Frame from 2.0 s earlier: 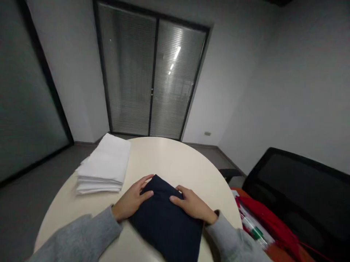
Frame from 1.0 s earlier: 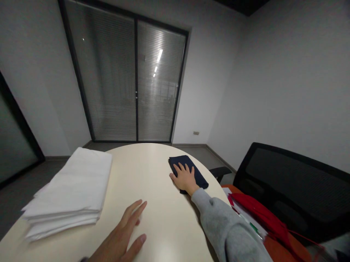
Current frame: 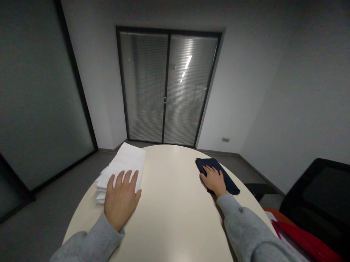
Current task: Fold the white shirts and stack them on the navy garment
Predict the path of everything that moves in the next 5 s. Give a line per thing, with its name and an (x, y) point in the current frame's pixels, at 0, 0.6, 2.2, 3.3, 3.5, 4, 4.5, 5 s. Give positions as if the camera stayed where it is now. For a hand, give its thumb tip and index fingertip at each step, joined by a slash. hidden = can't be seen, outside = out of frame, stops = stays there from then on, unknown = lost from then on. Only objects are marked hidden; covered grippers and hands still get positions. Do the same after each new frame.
white button-up shirt: (123, 170) (123, 169) (174, 191) (175, 202) (174, 204) (174, 198) (173, 204) (172, 205)
left hand: (136, 188)/(137, 172) (129, 189)/(137, 175) (157, 175)/(158, 173) (165, 161)/(168, 154) (177, 201)/(180, 188) (177, 235)/(185, 213) (173, 202)/(177, 196) (172, 200)/(174, 190)
right hand: (202, 174)/(204, 166) (203, 174)/(204, 166) (198, 177)/(192, 178) (197, 194)/(197, 181) (198, 196)/(196, 187) (196, 192)/(195, 188) (201, 189)/(194, 188) (194, 194)/(190, 194)

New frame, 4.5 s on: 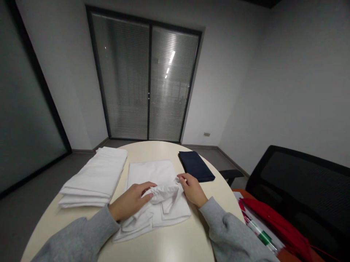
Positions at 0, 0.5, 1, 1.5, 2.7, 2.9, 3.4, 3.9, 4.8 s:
white button-up shirt: (154, 196) (153, 197) (157, 194) (153, 188) (151, 206) (151, 207) (151, 206) (150, 206) (155, 198)
left hand: (153, 194)/(158, 188) (152, 192)/(155, 183) (139, 198)/(148, 182) (143, 131)/(139, 125) unknown
right hand: (180, 179)/(175, 178) (174, 184)/(171, 184) (180, 168)/(177, 169) (169, 138)/(177, 128) (165, 259)/(175, 260) (196, 222)/(205, 238) unknown

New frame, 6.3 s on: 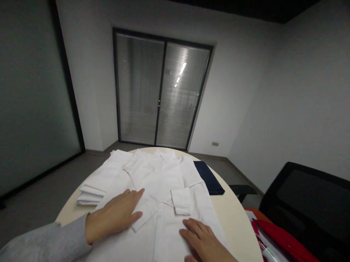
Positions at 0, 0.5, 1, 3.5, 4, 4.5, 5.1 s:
left hand: (139, 212)/(143, 190) (143, 205)/(148, 190) (142, 232)/(154, 214) (150, 217)/(157, 191) (103, 128)/(101, 118) unknown
right hand: (192, 261)/(179, 236) (147, 215)/(141, 192) (221, 152)/(221, 150) (169, 199)/(161, 198) (162, 205)/(158, 209) (177, 186)/(163, 190) (175, 192)/(171, 185)

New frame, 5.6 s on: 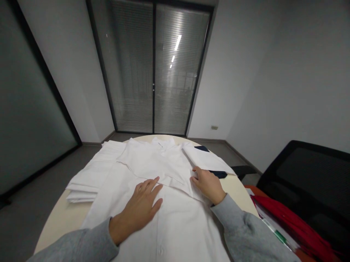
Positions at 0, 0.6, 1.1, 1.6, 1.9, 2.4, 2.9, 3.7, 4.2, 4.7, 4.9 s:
white button-up shirt: (161, 196) (160, 198) (161, 199) (161, 199) (161, 198) (160, 196) (160, 192) (160, 189) (160, 184) stops
left hand: (158, 199)/(162, 187) (157, 199)/(158, 185) (160, 211)/(164, 190) (162, 193)/(163, 180) (160, 175)/(158, 166) (148, 186)/(146, 171) (135, 168)/(130, 160) (130, 153)/(133, 147) (123, 158)/(127, 143) (120, 154)/(123, 154) (119, 158)/(122, 159)
right hand: (194, 177)/(194, 171) (195, 177)/(197, 173) (194, 175)/(197, 162) (193, 176)/(197, 163) (193, 176)/(197, 163) (202, 177)/(196, 162) (203, 175)/(201, 162) (195, 173)/(196, 164) (177, 192)/(170, 180) (178, 190)/(171, 181) (180, 190)/(172, 183)

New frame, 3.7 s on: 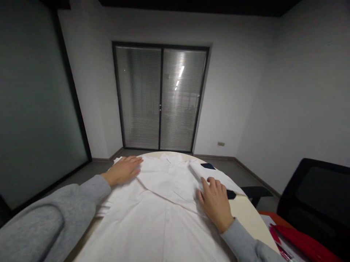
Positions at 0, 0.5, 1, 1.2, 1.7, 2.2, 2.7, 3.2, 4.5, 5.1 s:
left hand: (138, 169)/(142, 163) (132, 174)/(136, 159) (130, 169)/(132, 170) (129, 173)/(131, 174) (140, 160)/(137, 160) (147, 163)/(147, 160) (151, 185)/(151, 178) (151, 184)/(152, 180) (160, 205)/(166, 185) (149, 180)/(151, 182)
right hand: (200, 191)/(200, 181) (182, 211)/(176, 198) (184, 209)/(176, 200) (186, 209)/(177, 202) (185, 209)/(179, 204) (185, 204)/(186, 204) (218, 182)/(226, 176) (222, 179)/(223, 178) (175, 212)/(168, 205) (188, 203)/(183, 203)

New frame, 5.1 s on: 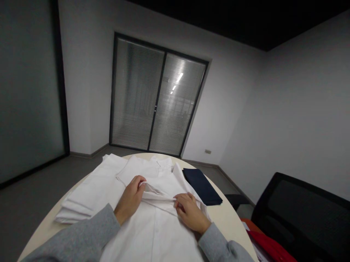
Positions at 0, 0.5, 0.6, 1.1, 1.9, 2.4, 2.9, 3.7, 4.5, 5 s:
white button-up shirt: (156, 209) (156, 214) (156, 214) (155, 212) (155, 221) stops
left hand: (144, 183)/(146, 185) (141, 184)/(139, 184) (138, 187)/(140, 178) (142, 192)/(141, 192) (148, 200)/(145, 177) (137, 190)/(148, 181) (149, 212)/(150, 214) (137, 195)/(142, 189) (138, 193)/(142, 184) (159, 223)/(162, 203)
right hand: (180, 208)/(174, 208) (195, 200)/(186, 187) (194, 199)/(185, 188) (194, 188)/(190, 183) (200, 189)/(200, 184) (202, 190)/(200, 185) (203, 193)/(198, 188) (203, 193)/(200, 190) (207, 196)/(200, 185) (176, 200)/(174, 188)

